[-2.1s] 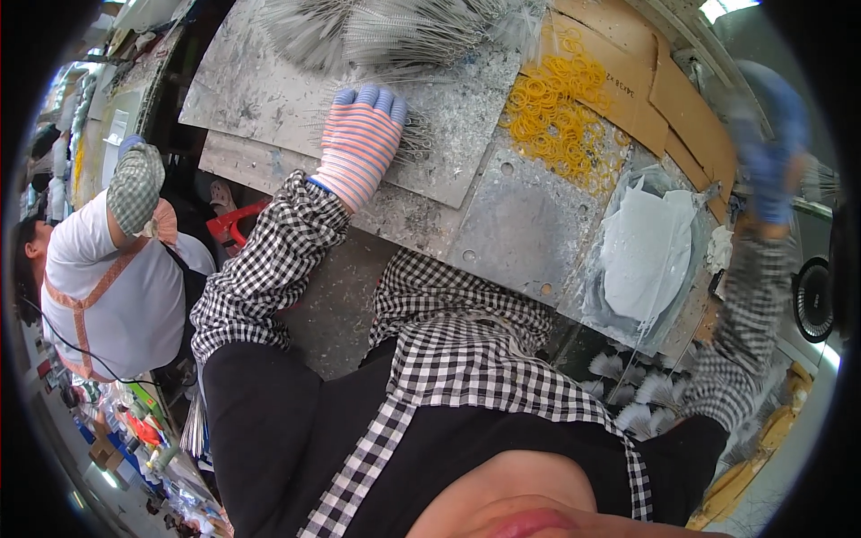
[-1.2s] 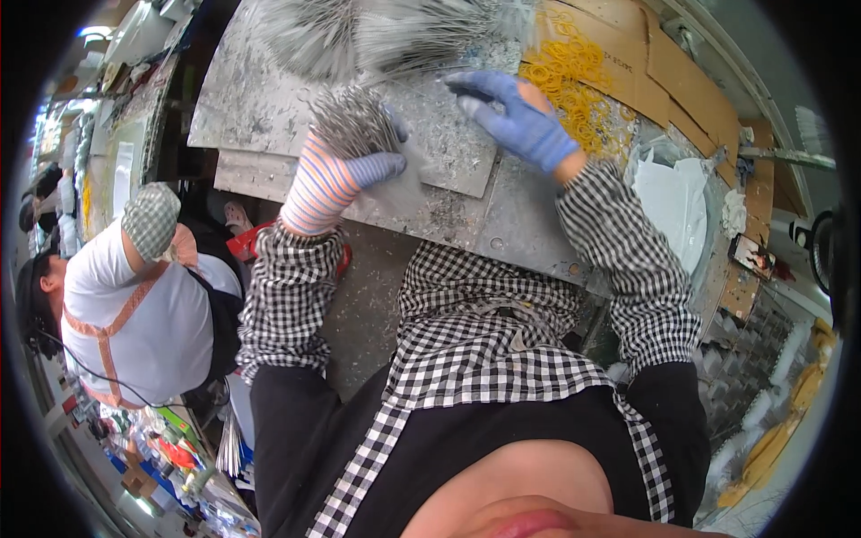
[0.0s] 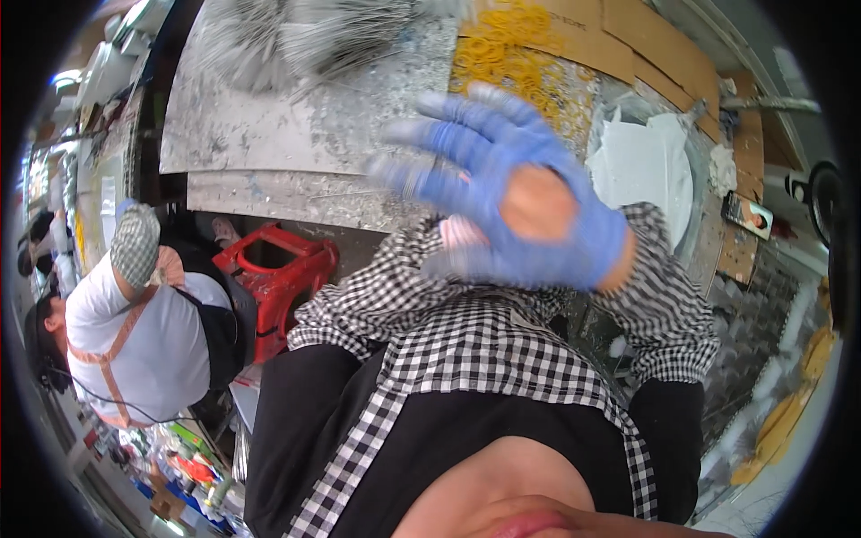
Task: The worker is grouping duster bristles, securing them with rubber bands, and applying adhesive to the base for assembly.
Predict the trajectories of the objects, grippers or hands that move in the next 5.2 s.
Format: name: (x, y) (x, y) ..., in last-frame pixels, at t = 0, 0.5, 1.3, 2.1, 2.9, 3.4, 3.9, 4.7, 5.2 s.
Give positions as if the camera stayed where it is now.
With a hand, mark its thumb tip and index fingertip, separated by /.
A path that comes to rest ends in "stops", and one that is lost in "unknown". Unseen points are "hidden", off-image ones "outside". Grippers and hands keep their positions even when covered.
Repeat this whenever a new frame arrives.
bundle of wire-stemmed white bristles: (397, 212) (342, 259) (418, 204) (521, 188) (498, 209) (496, 234) (487, 244) (491, 254) (496, 263)
left hand: (552, 209)/(552, 180) (289, 236)/(309, 219) (385, 169)/(396, 145) (524, 198)/(530, 165) (491, 229)/(513, 157) (490, 264)/(506, 194) (478, 277)/(472, 251) (485, 303)/(478, 301) (461, 296)/(458, 292)
right hand: (431, 264)/(389, 172) (377, 191)/(367, 178) (484, 219)/(488, 201) (552, 197)/(559, 174) (492, 224)/(510, 174) (490, 251)/(516, 199) (478, 290)/(483, 250) (499, 282)/(510, 253) (556, 286)/(508, 260)

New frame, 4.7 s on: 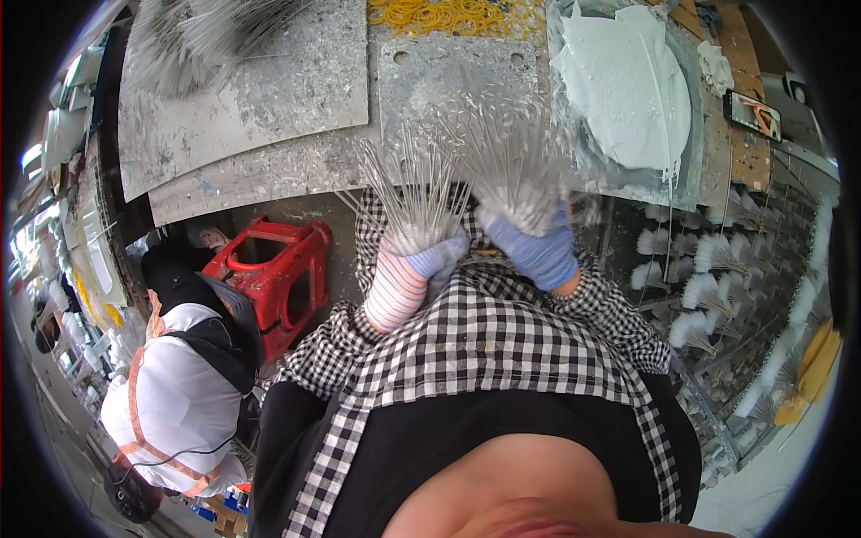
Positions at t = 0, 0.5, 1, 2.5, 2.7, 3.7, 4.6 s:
bundle of wire-stemmed white bristles: (460, 191) (465, 199) (461, 220) (448, 210) (484, 236) hidden hidden
left hand: (463, 249)/(456, 249) (430, 247)/(428, 243) (390, 219)/(386, 224) (477, 274)/(498, 174) (520, 283)/(569, 206) (448, 83)/(448, 56) (408, 146)/(393, 111)
right hand: (477, 222)/(485, 186) (543, 212)/(482, 193) (550, 215)/(555, 187) (442, 284)/(426, 241) (468, 267)/(447, 202) (356, 196)/(340, 117) (325, 250)/(280, 156)

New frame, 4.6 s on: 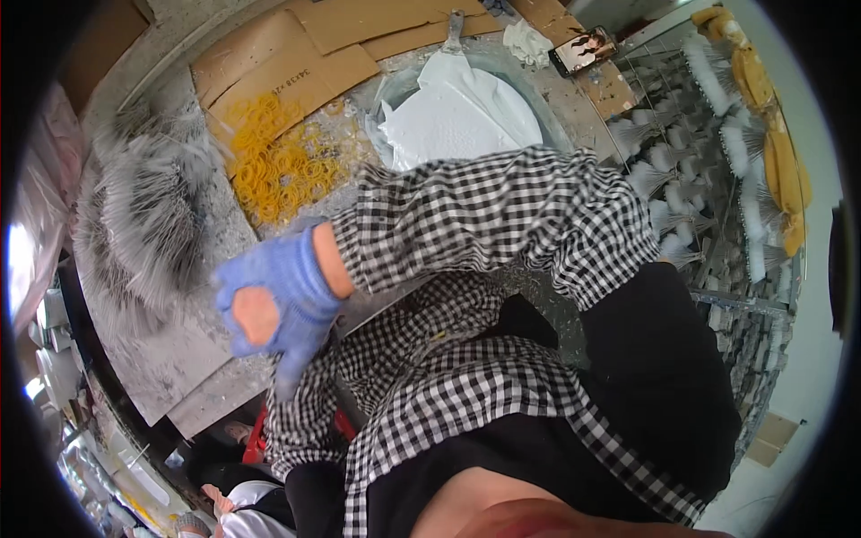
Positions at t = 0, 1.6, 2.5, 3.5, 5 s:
bundle of wire-stemmed white bristles: hidden (367, 354) (342, 310) (335, 284) (344, 294)
left hand: (324, 319)/(296, 309) (404, 343)/(373, 256) (375, 326)/(350, 272) (372, 276)/(342, 252) (371, 261)/(355, 251)
right hand: (308, 419)/(249, 373) (411, 379)/(335, 328) (362, 351)/(331, 250) (352, 318)/(326, 244) (355, 304)/(337, 224)

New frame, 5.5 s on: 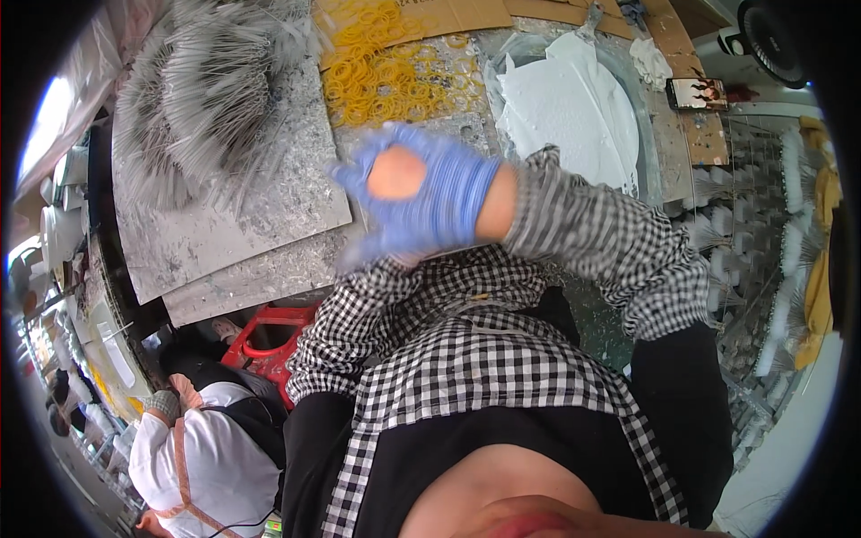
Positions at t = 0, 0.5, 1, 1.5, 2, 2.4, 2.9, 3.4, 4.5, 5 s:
bundle of wire-stemmed white bristles: (421, 222) (427, 222) (432, 222) (394, 225) (325, 204) (325, 197) (442, 251) (448, 248) hidden hidden
yellow rubber band: hidden hidden hidden hidden (372, 151) (386, 194) (469, 235) (468, 233) hidden hidden
left hand: (476, 212)/(474, 184) (394, 268)/(383, 242) (457, 199)/(447, 175) (434, 208)/(426, 199) (374, 179)/(358, 168) (374, 185)/(355, 163) (435, 271)/(432, 222) (453, 259)/(451, 224) (455, 243)/(451, 185) (433, 243)/(420, 157)
right hand: (357, 237)/(358, 177) (359, 281)/(319, 219) (371, 71)/(366, 53) (395, 27)/(399, 28) (392, 160)/(393, 144) (425, 244)/(397, 246) (404, 209)/(404, 123) (398, 193)/(404, 161) (357, 288)/(346, 227) (317, 353)/(287, 272)

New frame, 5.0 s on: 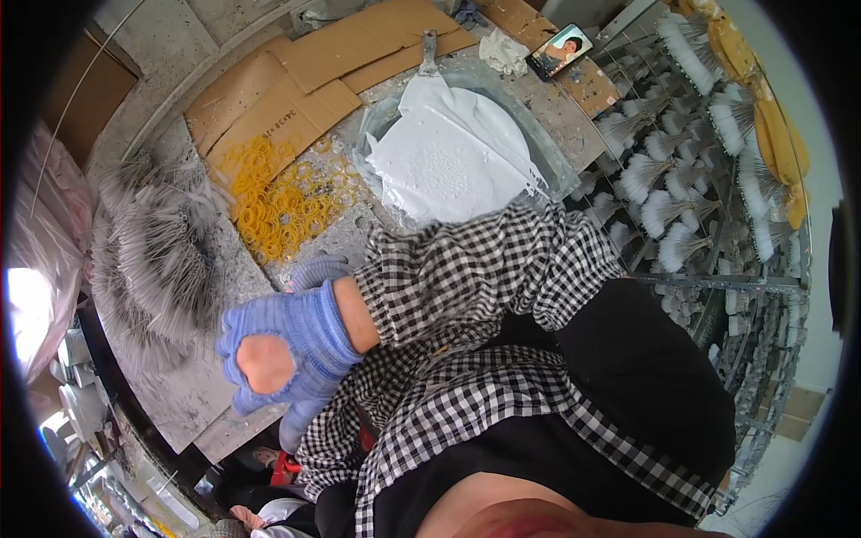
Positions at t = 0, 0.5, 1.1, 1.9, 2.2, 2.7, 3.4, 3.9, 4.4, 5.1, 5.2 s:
bundle of wire-stemmed white bristles: hidden (352, 287) hidden hidden hidden (336, 311) hidden hidden hidden (343, 298) (341, 303)
left hand: (352, 333)/(316, 273) (327, 285)/(299, 215) (397, 267)/(381, 251) (365, 261)/(351, 245) (370, 266)/(352, 249) (323, 300)/(308, 294) (290, 315)/(297, 294) (284, 342)/(296, 318) (293, 335)/(297, 317) (331, 344)/(289, 325) (330, 330)/(304, 321)
right hand: (301, 443)/(262, 392) (353, 320)/(304, 260) (322, 321)/(295, 290) (326, 329)/(315, 307) (327, 330)/(315, 304) (346, 341)/(311, 273) (333, 344)/(310, 329) (329, 360)/(306, 347) (335, 354)/(306, 339) (356, 239)/(323, 234) (363, 247)/(337, 235)

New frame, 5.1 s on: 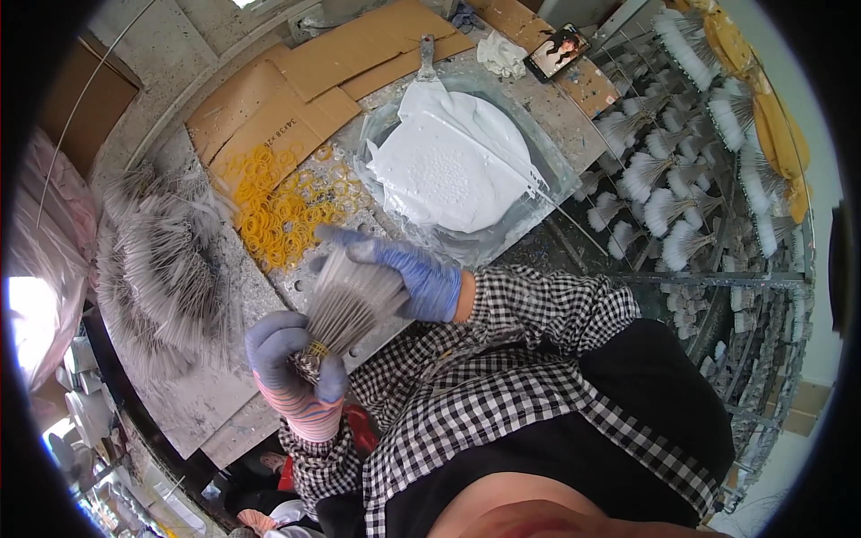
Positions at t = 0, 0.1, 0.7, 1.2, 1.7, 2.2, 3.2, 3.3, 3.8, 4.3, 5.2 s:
left hand: (334, 354)/(292, 336) (332, 339)/(306, 331) (379, 268)/(370, 240) (390, 268)/(382, 254) (374, 265)/(364, 253) (372, 248)/(359, 243) (367, 264)/(354, 255) (366, 263)/(352, 254) (464, 172)/(436, 165) (494, 141)/(469, 145) (497, 141)/(472, 146)
right hand: (356, 248)/(323, 243) (363, 256)/(338, 243) (331, 339)/(298, 284) (333, 336)/(303, 307) (316, 319)/(300, 305) (329, 319)/(316, 295) (323, 330)/(304, 306) (326, 326)/(305, 302) (378, 254)/(365, 212) (429, 198)/(425, 158) (427, 182)/(415, 149)

